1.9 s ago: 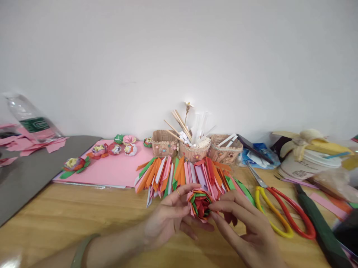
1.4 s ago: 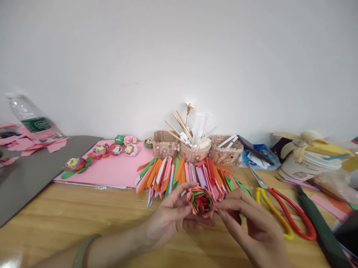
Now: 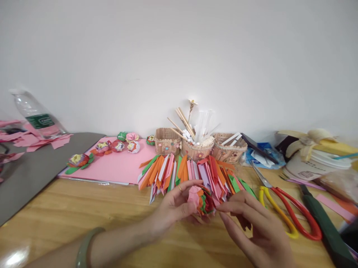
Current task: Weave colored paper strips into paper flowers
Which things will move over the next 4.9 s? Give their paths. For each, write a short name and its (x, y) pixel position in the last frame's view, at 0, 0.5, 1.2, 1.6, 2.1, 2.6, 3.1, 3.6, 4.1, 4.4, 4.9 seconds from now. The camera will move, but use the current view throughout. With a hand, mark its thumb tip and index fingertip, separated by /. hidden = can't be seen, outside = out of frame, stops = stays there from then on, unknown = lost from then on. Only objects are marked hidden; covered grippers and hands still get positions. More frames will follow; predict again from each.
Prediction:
layered pink, orange, green and red paper flower: (201, 201) (200, 202) (200, 205) (200, 205) (201, 209) (201, 211) (201, 210) (202, 212) stops
left hand: (199, 206)/(202, 184) (201, 217)/(201, 189) (203, 220)/(203, 194) (204, 221)/(201, 193) (204, 225)/(206, 200) (207, 230)/(208, 201) (205, 231)/(204, 200) (207, 236)/(207, 203) (205, 232)/(203, 200) (205, 234)/(203, 201) (207, 242)/(209, 205)
right hand: (221, 213)/(213, 210) (210, 208)/(208, 215) (210, 207)/(210, 215) (209, 206)/(207, 210) (208, 207)/(209, 216) (208, 212)/(216, 223) (209, 211)/(208, 216) (210, 219)/(213, 222) (210, 210)/(208, 215) (212, 216)/(215, 227) (210, 209)/(211, 223)

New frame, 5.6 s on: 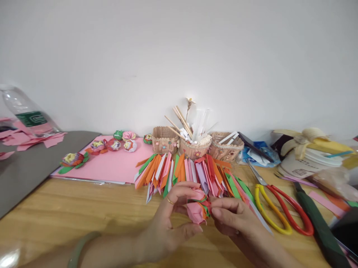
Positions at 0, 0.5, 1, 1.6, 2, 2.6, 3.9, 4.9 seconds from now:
layered pink, orange, green and red paper flower: (198, 207) (199, 209) (199, 211) (199, 213) (201, 213) (199, 209) (196, 201) (194, 214)
left hand: (200, 233)/(198, 198) (202, 235)/(200, 200) (203, 235)/(202, 200) (203, 240)/(206, 199) (205, 242)/(210, 201) (202, 229)/(205, 197) (186, 189)/(198, 182) (189, 190)/(209, 198)
right hand: (211, 208)/(210, 218) (204, 207)/(205, 217) (204, 210)/(207, 218) (205, 218)/(204, 220) (205, 215)/(206, 220) (204, 209)/(209, 216) (216, 209)/(209, 205) (213, 224)/(201, 217)

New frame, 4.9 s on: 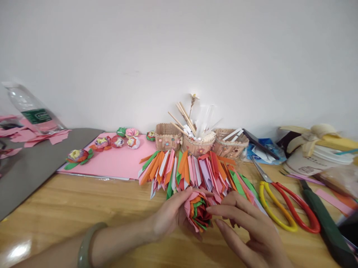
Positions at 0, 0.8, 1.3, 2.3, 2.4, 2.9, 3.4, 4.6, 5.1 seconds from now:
layered pink, orange, green and red paper flower: (199, 210) (201, 211) (201, 204) (202, 197) (201, 197) (201, 198) (203, 199) (208, 208) (201, 194)
left hand: (193, 186)/(214, 194) (197, 188)/(211, 200) (193, 184)/(209, 192) (194, 191)/(202, 181) (195, 189)/(202, 181) (194, 188)/(204, 182) (195, 192)/(206, 183) (200, 199)/(210, 190) (191, 186)/(200, 175)
right hand: (219, 220)/(207, 213) (211, 203)/(214, 215) (216, 207)/(211, 212) (216, 207)/(207, 209) (216, 206)/(206, 206) (217, 208)/(205, 200) (224, 206)/(219, 206) (221, 207)/(214, 213) (225, 198)/(219, 208)

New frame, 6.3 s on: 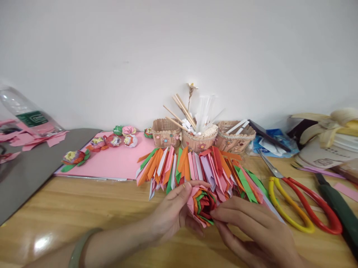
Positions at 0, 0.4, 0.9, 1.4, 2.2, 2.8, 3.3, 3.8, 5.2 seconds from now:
layered pink, orange, green and red paper flower: (202, 205) (205, 206) (206, 206) (204, 198) (200, 195) (201, 197) stops
left hand: (191, 182)/(209, 186) (205, 210)/(210, 184) (212, 222)/(213, 192) (207, 215)/(204, 174) (207, 216)/(202, 179) (211, 221)/(205, 183) (202, 206)/(206, 179) (201, 208)/(207, 182) (204, 209)/(209, 182)
right hand: (219, 221)/(209, 221) (222, 211)/(221, 222) (222, 207)/(220, 216) (228, 206)/(228, 211) (215, 206)/(207, 206) (213, 206)/(205, 210) (211, 204)/(210, 212) (212, 200)/(210, 211) (208, 204)/(210, 205)

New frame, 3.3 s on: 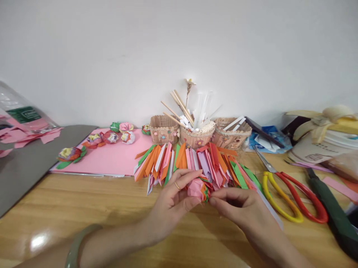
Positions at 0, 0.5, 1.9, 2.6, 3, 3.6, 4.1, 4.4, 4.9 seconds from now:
layered pink, orange, green and red paper flower: (199, 190) (199, 192) (200, 192) (201, 191) (201, 190) (202, 198) (200, 193) stops
left hand: (199, 199)/(203, 174) (198, 201)/(204, 176) (200, 202)/(206, 176) (200, 197)/(204, 176) (198, 191)/(201, 172) (193, 180)/(207, 189) (199, 194)/(199, 176) (204, 203)/(201, 179) (202, 201)/(199, 178)
right hand: (207, 197)/(206, 205) (208, 193)/(206, 204) (205, 197)/(206, 199) (210, 194)/(208, 196) (215, 191)/(210, 200) (216, 198)/(205, 194) (214, 203)/(209, 208) (214, 202)/(210, 208) (209, 198)/(212, 208)

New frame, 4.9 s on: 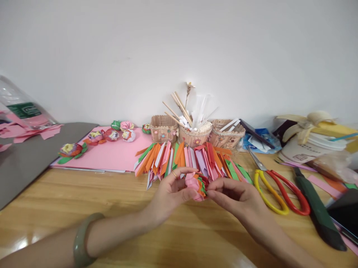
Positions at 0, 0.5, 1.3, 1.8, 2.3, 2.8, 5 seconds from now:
layered pink, orange, green and red paper flower: (196, 186) (197, 187) (198, 187) (201, 190) (201, 195) (201, 198) (138, 144)
left hand: (199, 191)/(197, 173) (198, 191)/(196, 172) (196, 185)/(198, 172) (187, 172)/(197, 174) (192, 175)/(203, 179) (188, 174)/(200, 183) unknown
right hand: (206, 189)/(208, 198) (204, 189)/(207, 200) (207, 189)/(207, 198) (208, 202)/(210, 178) (202, 204)/(204, 175) (198, 211)/(194, 179) unknown

